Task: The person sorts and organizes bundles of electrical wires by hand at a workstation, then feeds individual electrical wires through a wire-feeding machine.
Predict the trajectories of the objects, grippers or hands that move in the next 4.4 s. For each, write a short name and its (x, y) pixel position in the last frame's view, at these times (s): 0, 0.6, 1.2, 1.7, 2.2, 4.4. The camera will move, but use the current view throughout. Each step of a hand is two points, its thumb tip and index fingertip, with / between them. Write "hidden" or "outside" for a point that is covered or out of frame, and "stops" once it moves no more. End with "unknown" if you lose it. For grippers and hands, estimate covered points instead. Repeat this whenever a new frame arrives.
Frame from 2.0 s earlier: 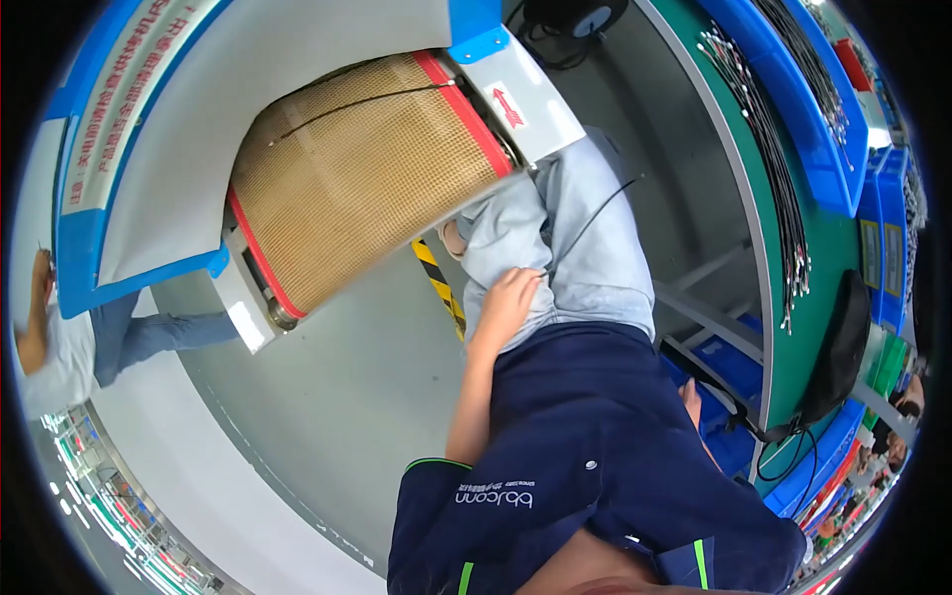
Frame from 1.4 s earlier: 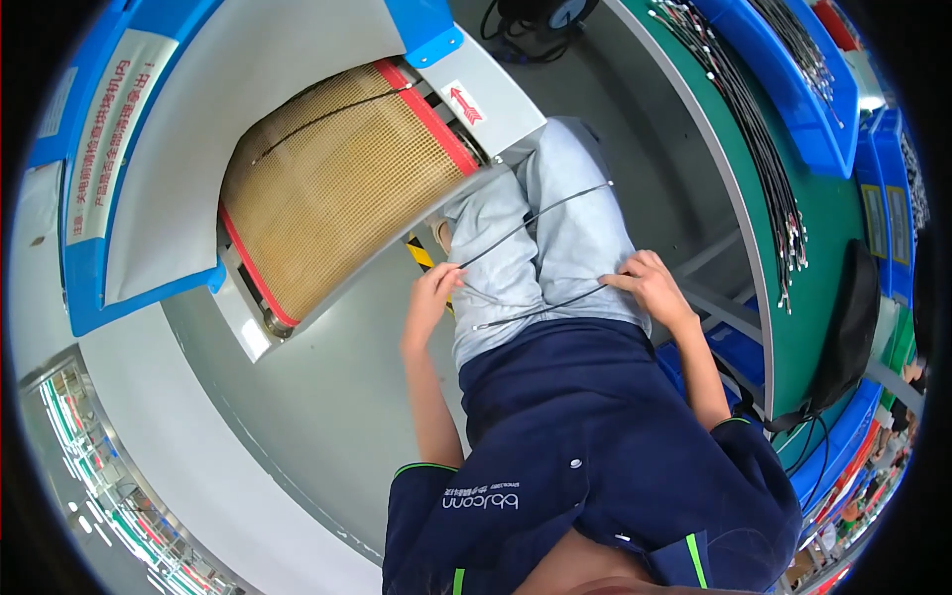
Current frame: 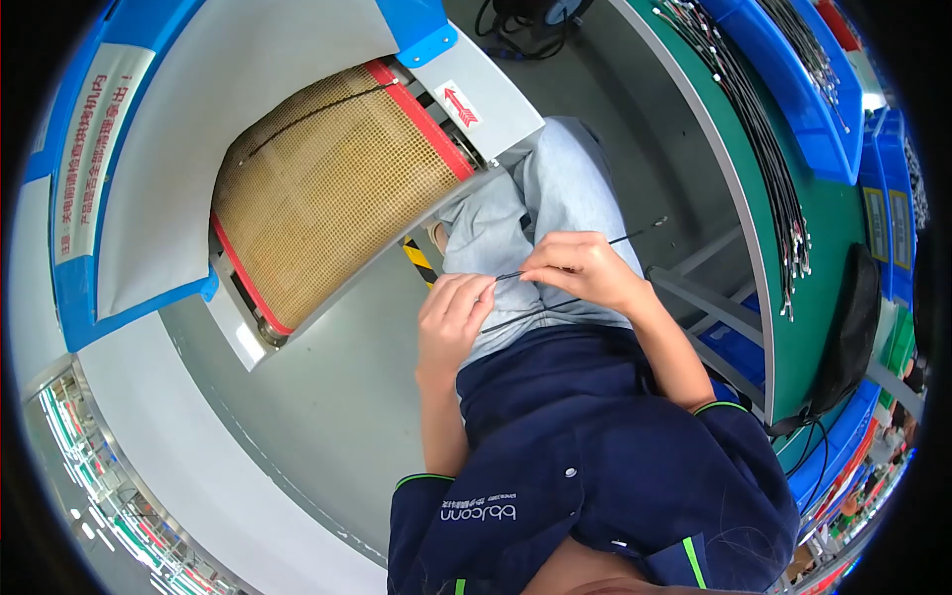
black wire with metal ends: (565, 262) (521, 243) (498, 248) (490, 256) (475, 248) (322, 173)
left hand: (490, 287)/(489, 281) (404, 291)/(400, 286) (385, 297)/(378, 295) (377, 306)/(371, 304) (357, 295)/(350, 293) outside
right hand: (526, 280)/(530, 272) (613, 226)/(613, 217) (610, 222)/(606, 210) (606, 228)/(608, 221) (580, 226)/(586, 219) unknown

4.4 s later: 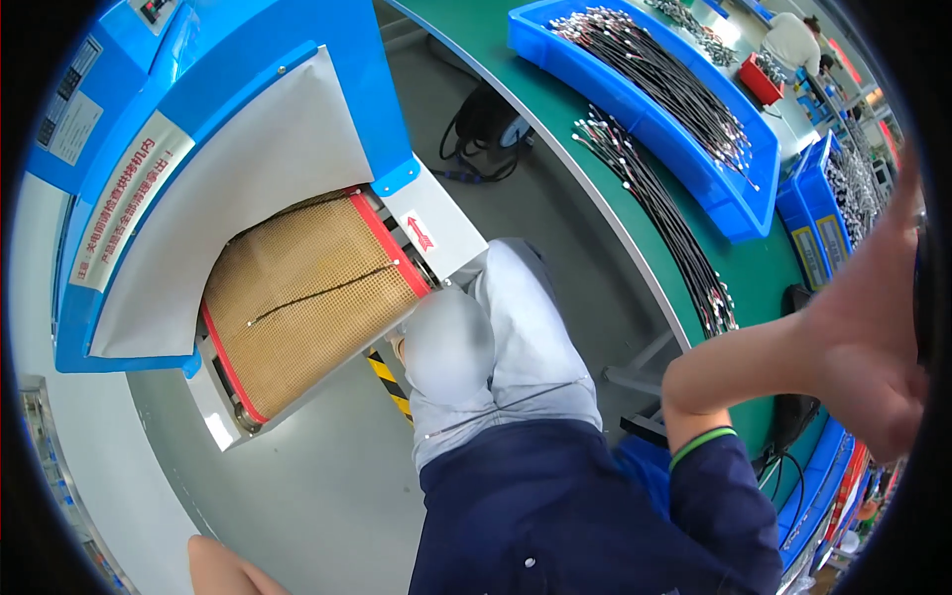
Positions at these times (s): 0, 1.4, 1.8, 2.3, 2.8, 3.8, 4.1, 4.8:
black wire with metal ends: (498, 408) (518, 328) (514, 330) (510, 333) (503, 340) (429, 331) (427, 334) (339, 312)

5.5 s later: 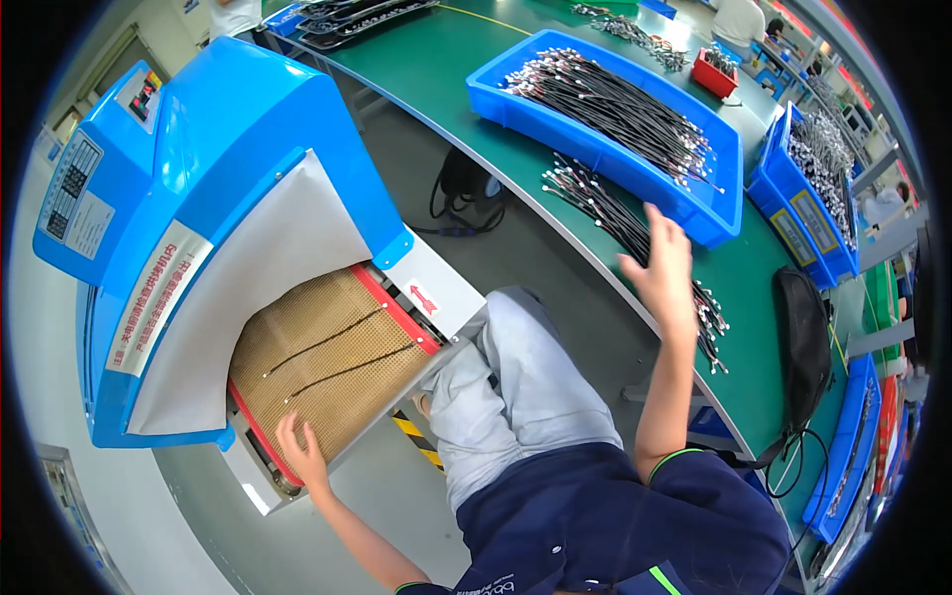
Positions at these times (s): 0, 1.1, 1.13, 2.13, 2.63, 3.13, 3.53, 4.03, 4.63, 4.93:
bundle of black wires: (637, 238) (551, 395) (552, 404) (520, 414) (513, 416) stops
black wire with metal ends: hidden hidden hidden hidden (533, 389) (529, 389) (526, 392) (518, 392) (475, 389) (463, 389)
left hand: (305, 426)/(293, 414) (412, 443)/(406, 429) (420, 441)/(413, 426) (468, 434)/(464, 426) (486, 427)/(481, 422) (480, 426)/(474, 417) (482, 427)/(479, 419) (475, 428)/(470, 421) (406, 439)/(401, 434) (388, 445)/(383, 440)
right hand: (623, 260)/(645, 219) (572, 395)/(560, 383) (558, 411)/(546, 403) (516, 410)/(512, 402) (500, 422)/(497, 416) (497, 420)/(493, 414) (496, 422)/(493, 414) (501, 414)/(494, 408) (543, 369)/(543, 362) (545, 355)/(543, 350)

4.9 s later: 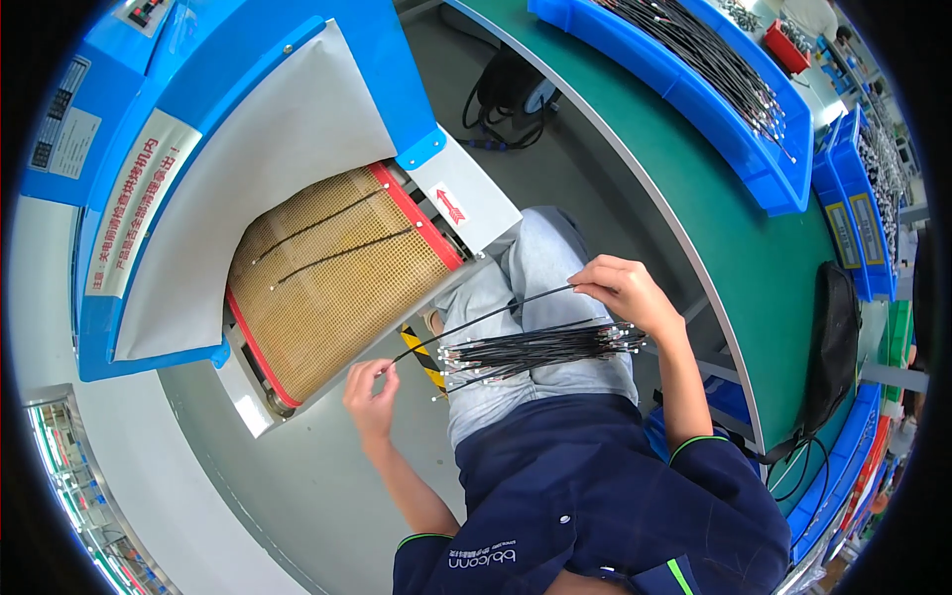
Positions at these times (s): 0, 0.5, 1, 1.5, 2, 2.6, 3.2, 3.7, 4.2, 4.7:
black wire with metal ends: (485, 317) (472, 325) (372, 310) (341, 292) (354, 268) stops
black wire with metal ends: hidden hidden hidden hidden hidden (524, 327) (538, 323) (551, 323) (553, 329) (545, 329)
left hand: (391, 369)/(385, 363) (379, 373)/(374, 369) (317, 336)/(312, 333) (293, 315)/(286, 305) (440, 346)/(435, 330) (453, 361)/(453, 350) (482, 354)/(478, 342) (495, 358)/(488, 344) (497, 361)/(492, 350) (491, 360)/(487, 352)
right hand: (578, 289)/(577, 283) (571, 299)/(574, 293) (482, 279)/(485, 270) (466, 276)/(462, 260) (556, 337)/(555, 332) (568, 322)/(562, 313) (523, 341)/(518, 331) (514, 349)/(510, 340) stops

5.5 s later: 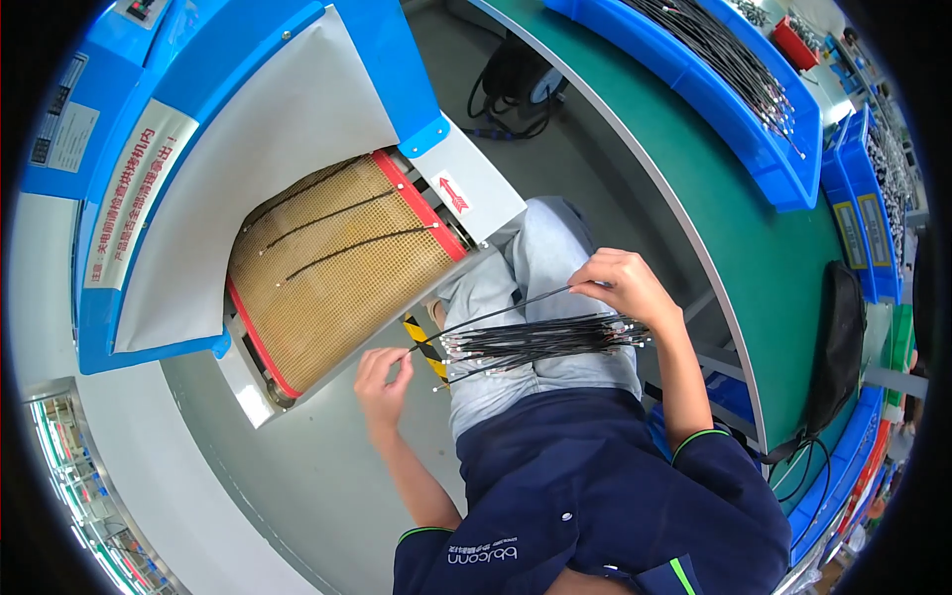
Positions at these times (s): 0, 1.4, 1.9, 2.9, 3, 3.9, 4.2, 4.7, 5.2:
black wire with metal ends: (495, 312) (477, 316) (467, 326) (348, 260) stops
left hand: (408, 358)/(402, 351) (383, 370)/(377, 365) (369, 368)/(363, 364) (340, 329)/(333, 317) (393, 331)/(391, 319) (483, 348)/(481, 337) (490, 350)/(487, 340) (497, 353)/(495, 345) (498, 353)/(493, 343)
right hand: (576, 292)/(573, 282) (571, 290)/(569, 285) (564, 307)/(564, 300) (541, 315)/(541, 305) (553, 326)/(555, 319) (530, 327)/(530, 322) (518, 339)/(517, 331) (514, 347)/(510, 338) (515, 347)/(513, 338)

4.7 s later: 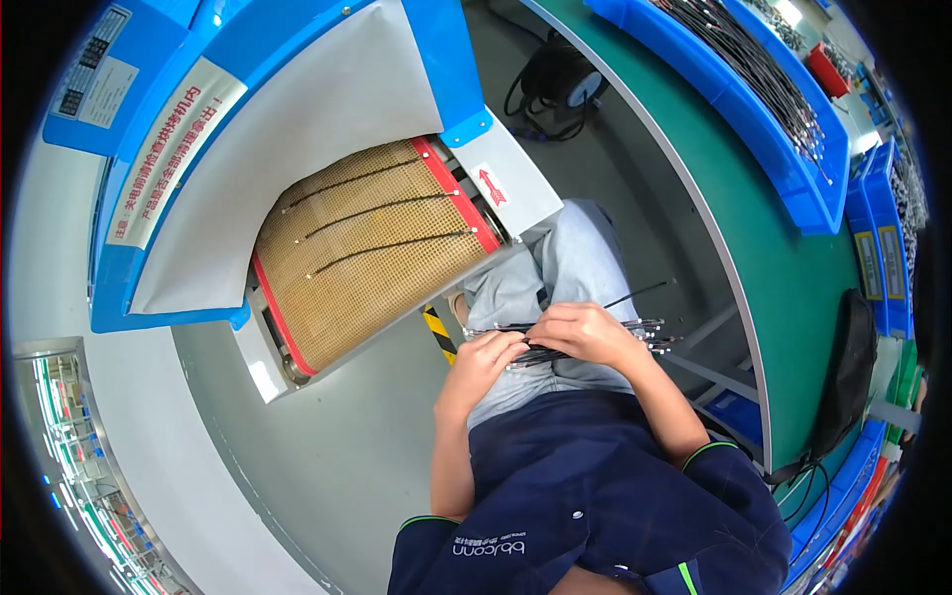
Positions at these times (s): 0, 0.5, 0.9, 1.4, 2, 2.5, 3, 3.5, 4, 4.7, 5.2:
black wire with metal ends: (580, 317) (582, 321) (580, 323) (540, 317) (528, 311) (517, 312) (395, 267) (393, 251) stops
left hand: (521, 348)/(519, 340) (522, 348)/(518, 337) (513, 349)/(513, 341) (447, 348)/(446, 342) (420, 355)/(417, 350) (407, 355)/(402, 349) (325, 294)/(321, 291) (332, 297)/(325, 286) (513, 342)/(512, 326) (527, 326)/(523, 318) (532, 336)/(530, 327)
right hand: (538, 344)/(535, 334) (539, 343)/(538, 334) (547, 344)/(545, 334) (588, 316)/(587, 305) (611, 294)/(611, 289) (605, 301)/(609, 297) (485, 260)/(489, 252) (553, 318)/(554, 308) (559, 332)/(560, 327) (557, 321)/(558, 314) (549, 334)/(548, 326)

